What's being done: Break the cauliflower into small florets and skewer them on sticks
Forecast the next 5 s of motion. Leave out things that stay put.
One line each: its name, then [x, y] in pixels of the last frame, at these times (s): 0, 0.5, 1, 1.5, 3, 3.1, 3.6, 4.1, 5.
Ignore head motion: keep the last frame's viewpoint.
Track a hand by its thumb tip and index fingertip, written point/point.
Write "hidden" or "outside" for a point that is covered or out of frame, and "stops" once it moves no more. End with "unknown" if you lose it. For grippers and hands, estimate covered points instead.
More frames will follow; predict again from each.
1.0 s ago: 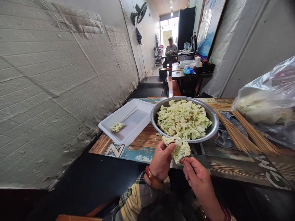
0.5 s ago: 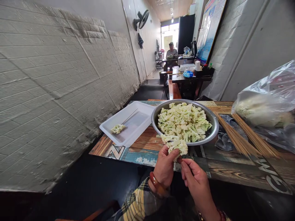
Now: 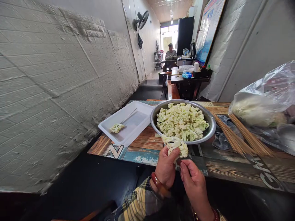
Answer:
bamboo skewer with cauliflower florets: [179, 149] [179, 152] [180, 154] [179, 159] [180, 158] [179, 157] [181, 158] [181, 155] [178, 161]
left hand: [180, 149]/[180, 144] [180, 151]/[180, 146] [181, 156]/[180, 155] [170, 144]/[167, 137] [175, 147]/[175, 145] [175, 146]/[175, 144] [178, 147]/[177, 147] [173, 148]/[169, 139] [171, 145]/[171, 148]
right hand: [182, 165]/[178, 168] [182, 166]/[177, 168] [181, 165]/[178, 170] [182, 168]/[181, 176] [182, 168]/[180, 174] [182, 168]/[179, 172] [184, 170]/[180, 170] [186, 168]/[181, 167] [185, 172]/[180, 171]

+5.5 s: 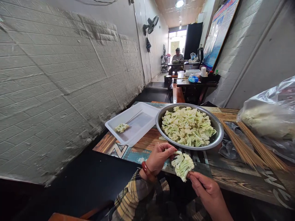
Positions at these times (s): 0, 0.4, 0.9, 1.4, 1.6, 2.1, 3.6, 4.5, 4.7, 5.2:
bamboo skewer with cauliflower florets: [183, 165] [184, 163] [183, 167] [184, 168] [184, 167] [183, 166] [183, 163] [185, 155] [186, 156] [189, 160]
left hand: [177, 148]/[177, 153] [177, 158]/[178, 152] [174, 152]/[177, 152] [177, 153]/[177, 153] [178, 152]/[176, 153] [178, 154]/[176, 156] [183, 154]/[179, 157] [186, 144]/[184, 149] [187, 143]/[185, 149] [191, 149]/[188, 155]
right hand: [190, 178]/[185, 176] [191, 176]/[187, 176] [191, 179]/[186, 178] [192, 180]/[187, 180] [192, 179]/[187, 180] [189, 178]/[184, 177] [186, 176]/[182, 176] [188, 167]/[184, 165] [189, 168]/[185, 169] [192, 171]/[187, 174]

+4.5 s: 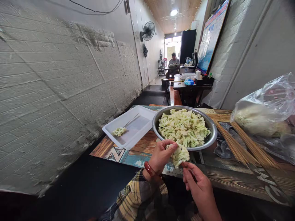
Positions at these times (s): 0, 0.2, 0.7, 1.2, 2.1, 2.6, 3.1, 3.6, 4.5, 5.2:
bamboo skewer with cauliflower florets: [180, 156] [181, 156] [184, 160] [186, 160] [199, 157] [205, 158] [196, 159] [190, 160] [199, 160] [189, 159]
left hand: [180, 144]/[179, 149] [181, 144]/[180, 150] [185, 149]/[183, 155] [184, 148]/[183, 146] [184, 131]/[186, 130] [193, 133]/[193, 136] [184, 127]/[180, 125] [181, 136]/[185, 137] [193, 132]/[194, 134] [180, 128]/[176, 132]
right hand: [184, 168]/[180, 166] [184, 169]/[181, 169] [187, 171]/[183, 175] [189, 168]/[187, 177] [203, 165]/[201, 171] [211, 167]/[206, 173] [200, 167]/[197, 171] [194, 168]/[192, 175] [204, 169]/[201, 175] [193, 167]/[191, 173]

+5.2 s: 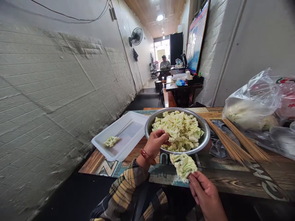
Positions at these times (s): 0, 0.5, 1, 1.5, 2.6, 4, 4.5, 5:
bamboo skewer with cauliflower florets: [184, 166] [188, 165] [198, 163] [197, 164] [179, 169] [175, 171] [175, 174] [176, 175]
small cauliflower floret: hidden hidden hidden hidden [171, 150] [165, 148] stops
left hand: [171, 134]/[168, 138] [183, 139]/[186, 139] [191, 137]/[191, 139] [192, 138]/[195, 141] [169, 153]/[168, 152] [164, 153]/[161, 151] [166, 154]/[163, 153] [165, 155]/[162, 153]
right hand: [188, 176]/[188, 181] [193, 174]/[191, 181] [203, 173]/[201, 179] [202, 175]/[200, 180] [182, 179]/[184, 191] [180, 182]/[180, 189] [181, 186]/[183, 197] [181, 186]/[182, 197]

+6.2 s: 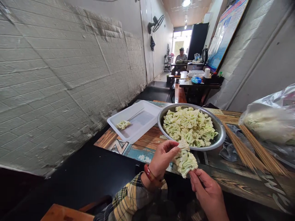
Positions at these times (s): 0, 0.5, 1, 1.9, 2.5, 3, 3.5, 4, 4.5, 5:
bamboo skewer with cauliflower florets: [186, 163] [184, 161] [186, 162] [185, 150] [182, 156] [184, 157] [187, 161] [186, 161] [184, 160] [183, 157]
small cauliflower floret: [183, 145] [180, 145] [181, 147] [187, 138] [183, 142] [181, 144] [184, 148] [183, 147] [181, 146] [184, 145]
left hand: [181, 148]/[180, 146] [178, 148]/[180, 152] [179, 149]/[181, 156] [181, 152]/[178, 140] [180, 144]/[180, 143] [181, 145]/[183, 150] [185, 149]/[189, 153] [183, 149]/[186, 155] [181, 149]/[184, 156] [167, 140]/[174, 141]
right hand: [190, 173]/[193, 187] [189, 176]/[186, 173] [193, 177]/[191, 178] [188, 165]/[186, 166] [184, 169]/[181, 169] [190, 174]/[186, 169] [192, 177]/[188, 174] [189, 175]/[187, 172] [188, 174]/[186, 171] [190, 172]/[185, 172]

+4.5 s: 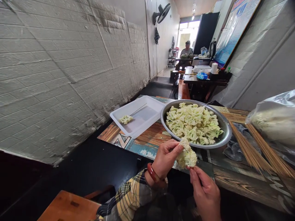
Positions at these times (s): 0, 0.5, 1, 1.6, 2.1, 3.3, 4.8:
bamboo skewer with cauliflower florets: [187, 157] [186, 154] [176, 151] [162, 134] hidden [128, 127] [129, 123]
small cauliflower floret: [185, 144] [187, 142] [175, 138] [160, 125] hidden hidden hidden
left hand: [185, 146]/[188, 153] [171, 136]/[178, 138] [170, 140]/[172, 140] [134, 137]/[138, 134] [146, 151]/[149, 152] [149, 152]/[150, 151] [171, 135]/[173, 128]
right hand: [191, 171]/[188, 168] [193, 169]/[187, 169] [180, 167]/[176, 162] [179, 149]/[176, 147] unknown

